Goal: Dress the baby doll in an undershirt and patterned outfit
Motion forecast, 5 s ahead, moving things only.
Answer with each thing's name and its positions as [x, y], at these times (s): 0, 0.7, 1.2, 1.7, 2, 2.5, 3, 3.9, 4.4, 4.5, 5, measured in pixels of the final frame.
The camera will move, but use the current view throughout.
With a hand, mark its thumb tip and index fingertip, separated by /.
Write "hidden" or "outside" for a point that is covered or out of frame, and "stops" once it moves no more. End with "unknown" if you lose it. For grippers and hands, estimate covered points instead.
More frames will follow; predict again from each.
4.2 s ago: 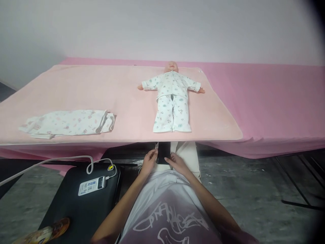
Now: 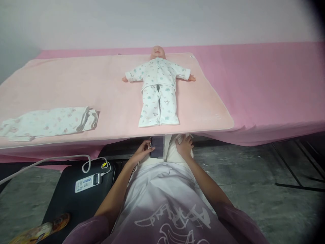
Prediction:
left hand: [155, 148]/[152, 144] [153, 138]/[150, 143] [154, 127]/[154, 126] [153, 128]/[153, 131] [153, 136]/[152, 139] [152, 143]/[152, 144] unknown

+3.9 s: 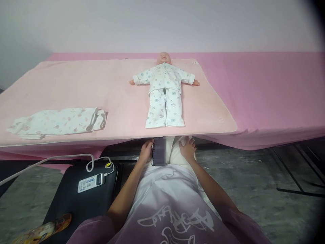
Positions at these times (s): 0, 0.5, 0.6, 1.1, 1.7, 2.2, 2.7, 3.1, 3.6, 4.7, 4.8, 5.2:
right hand: [181, 142]/[188, 137] [181, 142]/[189, 137] [181, 142]/[189, 137] [181, 142]/[189, 136] [181, 142]/[189, 136] [181, 142]/[189, 136] [181, 142]/[189, 136] [181, 141]/[189, 136] [181, 141]/[189, 137] [164, 72]/[169, 76] [164, 75]/[167, 79] [164, 76]/[168, 78]

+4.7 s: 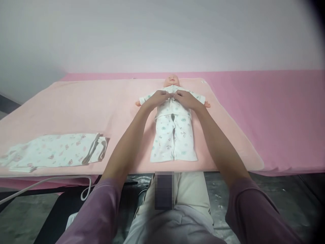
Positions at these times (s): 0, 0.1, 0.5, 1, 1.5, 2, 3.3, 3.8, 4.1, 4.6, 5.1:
left hand: [173, 95]/[166, 99] [174, 98]/[166, 101] [174, 98]/[170, 101] [173, 95]/[167, 97] [173, 89]/[166, 93] [172, 92]/[164, 95] [173, 87]/[165, 92] [171, 86]/[169, 89] [171, 86]/[168, 89] [170, 85]/[168, 86] [171, 86]/[170, 86]
right hand: [174, 95]/[179, 100] [174, 98]/[177, 102] [174, 99]/[178, 101] [172, 96]/[179, 96] [172, 93]/[174, 94] [172, 93]/[175, 94] [174, 86]/[177, 90] [173, 85]/[174, 88] [173, 86]/[174, 88] [173, 87]/[176, 88] [172, 84]/[174, 84]

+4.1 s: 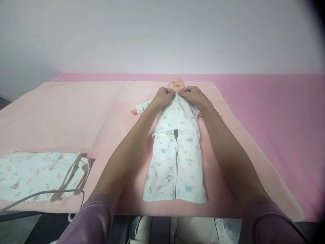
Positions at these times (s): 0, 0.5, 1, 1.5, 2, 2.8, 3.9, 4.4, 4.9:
white patterned baby shirt: [176, 113] [177, 112] [176, 116] [176, 108] [169, 108] [169, 114] stops
white baby pants with green pattern: [176, 166] [176, 166] [176, 166] [176, 166] [176, 166] [176, 159] [179, 188] [181, 212] hidden
left hand: [175, 93]/[172, 97] [174, 92]/[172, 93] [175, 94]/[174, 94] [170, 122]/[168, 120] [145, 116]/[144, 109] [170, 107]/[167, 102] [172, 186]/[164, 151] [169, 196]/[171, 177] unknown
right hand: [178, 93]/[179, 95] [178, 94]/[181, 95] [177, 92]/[179, 91] [187, 123]/[187, 116] [212, 119]/[211, 113] [182, 108]/[187, 106] [189, 187]/[194, 157] [194, 194]/[198, 187] unknown

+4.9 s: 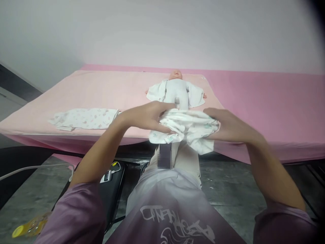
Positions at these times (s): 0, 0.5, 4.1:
white baby pants with green pattern: [186, 127] hidden [104, 97]
left hand: [173, 132]/[169, 120] outside/[176, 3] [126, 82]/[122, 81]
right hand: [198, 137]/[201, 126] outside/[265, 6] [165, 89]/[166, 84]

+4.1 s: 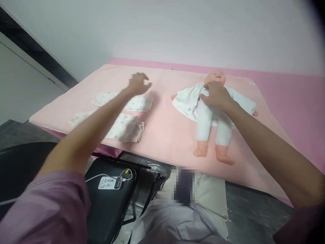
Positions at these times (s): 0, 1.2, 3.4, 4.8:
baby doll: [215, 108] [228, 101] [213, 103] outside
white patterned baby shirt: [196, 100] [203, 106] hidden [204, 103]
left hand: [153, 82]/[148, 80] [189, 90]/[189, 93] [222, 92]/[224, 81] [296, 98]/[279, 96]
right hand: [200, 96]/[202, 88] [223, 81]/[225, 76] unknown

